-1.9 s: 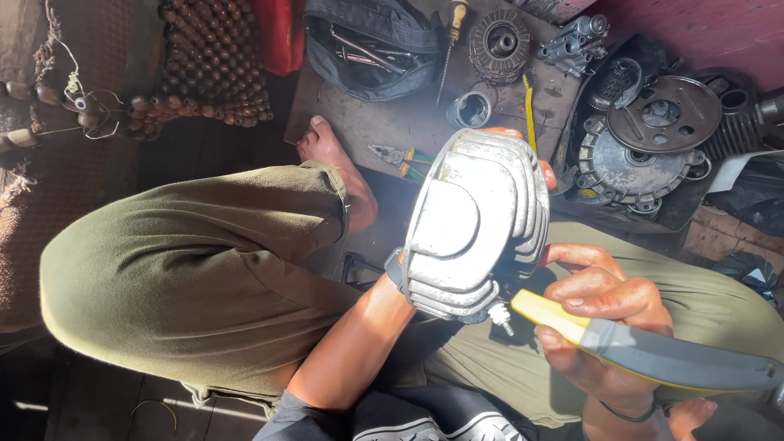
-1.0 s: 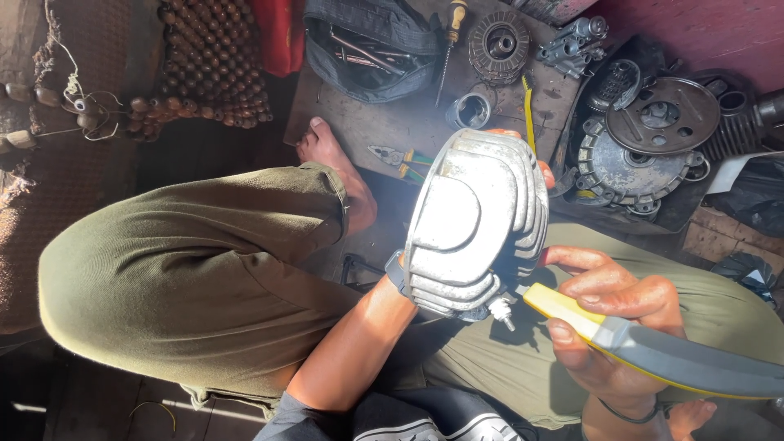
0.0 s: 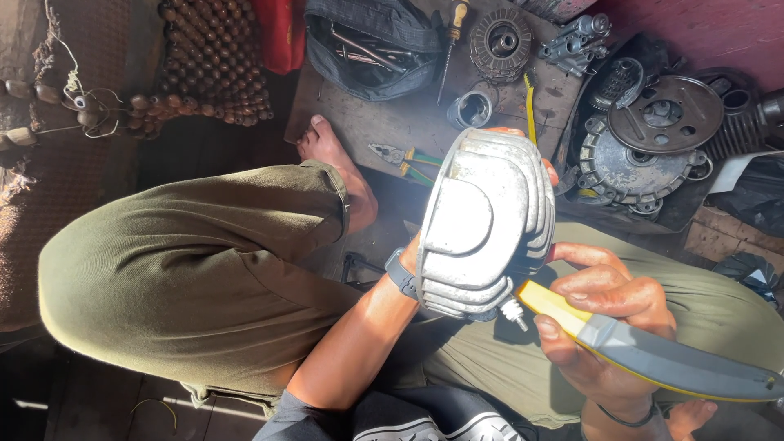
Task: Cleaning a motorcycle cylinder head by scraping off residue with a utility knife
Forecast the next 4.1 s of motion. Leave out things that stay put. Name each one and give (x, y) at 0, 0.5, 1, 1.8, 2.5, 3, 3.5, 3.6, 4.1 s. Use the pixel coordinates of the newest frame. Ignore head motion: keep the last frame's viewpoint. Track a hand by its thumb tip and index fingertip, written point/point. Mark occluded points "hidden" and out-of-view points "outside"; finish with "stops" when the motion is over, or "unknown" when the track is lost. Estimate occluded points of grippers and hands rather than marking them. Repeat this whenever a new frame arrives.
finned silver cylinder head: (485, 224) (486, 223) (482, 222) (482, 223) (484, 225) (484, 223) (486, 224) (483, 225) (480, 198)
yellow and grey utility knife: (644, 352) (636, 344) (636, 353) (648, 359) (650, 359) (653, 360) (647, 355) (639, 361) (717, 345)
right hand: (541, 325)/(576, 307) (537, 316)/(576, 307) (536, 322)/(573, 310) (547, 330)/(584, 315) (552, 329)/(587, 314) (548, 328)/(588, 313) (541, 321)/(581, 310) (544, 324)/(584, 311) (649, 332)/(674, 299)

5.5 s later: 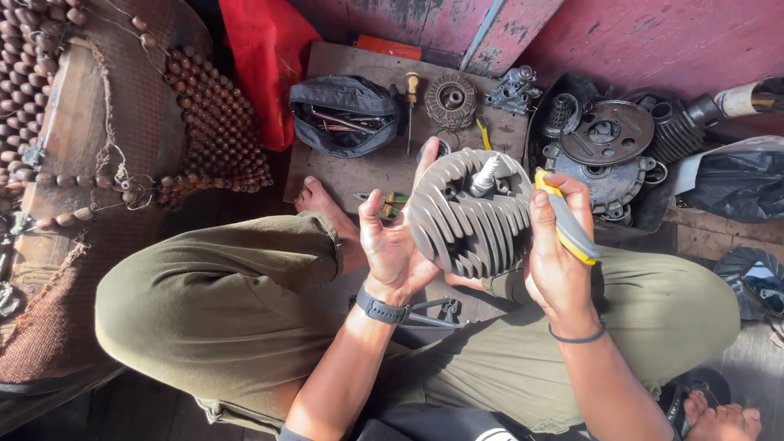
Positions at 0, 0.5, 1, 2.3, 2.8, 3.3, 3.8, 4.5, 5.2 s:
finned silver cylinder head: (473, 213) (465, 213) (447, 204) (498, 212) (491, 202) (469, 219) (421, 207) (449, 191) (450, 161)
yellow and grey utility knife: (565, 220) (554, 231) (546, 223) (602, 211) (559, 211) (557, 220) (614, 249) (633, 269) (637, 201)
left hand: (377, 194)/(432, 140) (397, 228)/(430, 194) (478, 268)/(457, 204) (514, 275)/(486, 194) (475, 251)/(464, 179) (432, 218)/(457, 176) (370, 194)/(426, 166) (388, 147)/(473, 140) (399, 105)/(464, 113)
right hand: (546, 195)/(551, 182) (538, 199)/(532, 194) (522, 195)/(531, 183) (574, 186)/(602, 167) (534, 193)/(549, 171) (523, 193)/(526, 175) (556, 225)/(567, 216) (553, 250)/(577, 229) (544, 189)/(540, 169)

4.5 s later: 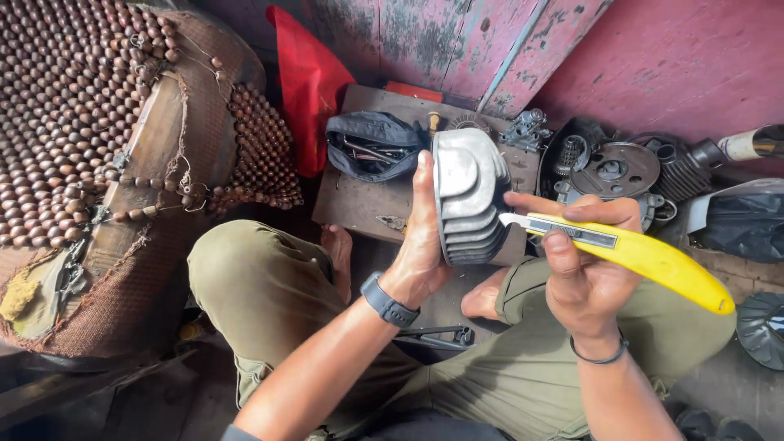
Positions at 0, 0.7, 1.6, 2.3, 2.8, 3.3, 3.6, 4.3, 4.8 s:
finned silver cylinder head: (470, 196) (471, 174) (465, 180) (464, 179) (459, 180) (456, 177) stops
yellow and grey utility knife: (625, 250) (624, 194) (587, 221) (587, 222) (580, 225) (575, 226) (571, 225) (562, 225) (549, 232)
left hand: (422, 156)/(491, 157) (431, 128)/(484, 137) (423, 139)/(443, 131) (420, 138)/(442, 134) (414, 143)/(433, 135) (409, 145)/(428, 135) (409, 144)/(428, 133) (404, 145)/(423, 134) (402, 146)/(419, 135)
right hand: (558, 235)/(578, 220) (549, 186)/(546, 174) (509, 206)/(530, 200) (507, 206)/(530, 199) (501, 204)/(525, 200) (500, 202)/(523, 200) (496, 200)/(519, 200) (493, 199)/(515, 201) (482, 202)/(507, 208)

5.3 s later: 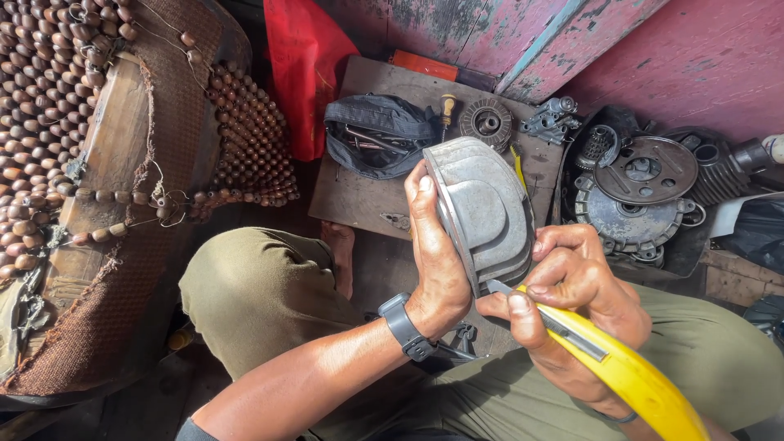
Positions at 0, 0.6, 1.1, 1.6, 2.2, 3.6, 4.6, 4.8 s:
yellow and grey utility knife: (610, 360) (615, 356) (657, 343) (641, 354) (654, 349) (645, 353) (660, 344) (655, 343)
left hand: (419, 185)/(438, 160) (419, 185)/(438, 162) (422, 183)/(456, 163) (422, 185)/(447, 158) (423, 185)/(447, 158) (423, 187)/(451, 163) stops
right hand: (521, 294)/(552, 307) (512, 294)/(540, 303) (556, 277)/(584, 281) (547, 281)/(579, 295) (549, 276)/(579, 292) (553, 275)/(584, 290) (549, 273)/(583, 288) (552, 269)/(586, 287)

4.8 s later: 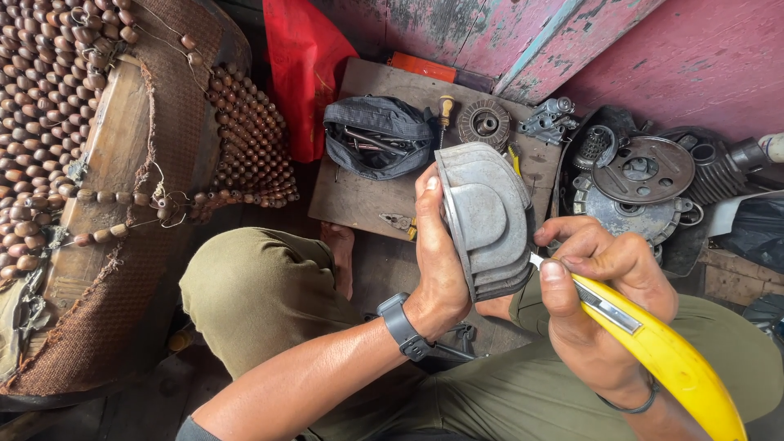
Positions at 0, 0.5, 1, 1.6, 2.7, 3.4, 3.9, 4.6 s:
finned silver cylinder head: (485, 220) (482, 220) (482, 218) (473, 212) (470, 213) (466, 211) (474, 213) (501, 217)
yellow and grey utility knife: (649, 337) (629, 349) (632, 346) (615, 354) (590, 363) (593, 363) (643, 346) (671, 348)
left hand: (424, 186)/(454, 161) (422, 184)/(450, 160) (421, 182)/(448, 160) (408, 183)/(429, 159) (409, 185)/(429, 159) (405, 183)/(426, 157) (410, 182)/(434, 156) (448, 169)/(484, 154)
right hand: (548, 265)/(581, 282) (529, 281)/(558, 296) (539, 273)/(567, 291) (528, 283)/(558, 299) (514, 291)/(543, 307) (520, 293)/(548, 308) (548, 276)/(581, 288) (553, 283)/(586, 296)

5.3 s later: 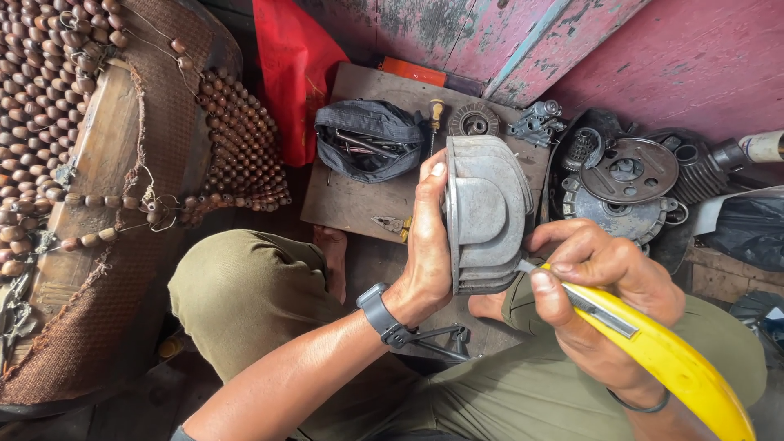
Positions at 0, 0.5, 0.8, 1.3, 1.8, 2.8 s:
yellow and grey utility knife: (647, 336) (633, 346) (644, 332) (639, 335) (627, 343) (620, 341)
left hand: (433, 167)/(466, 152) (430, 168)/(460, 152) (426, 167)/(455, 150) (429, 167)/(457, 152) (427, 170)/(455, 149) (419, 172)/(444, 152)

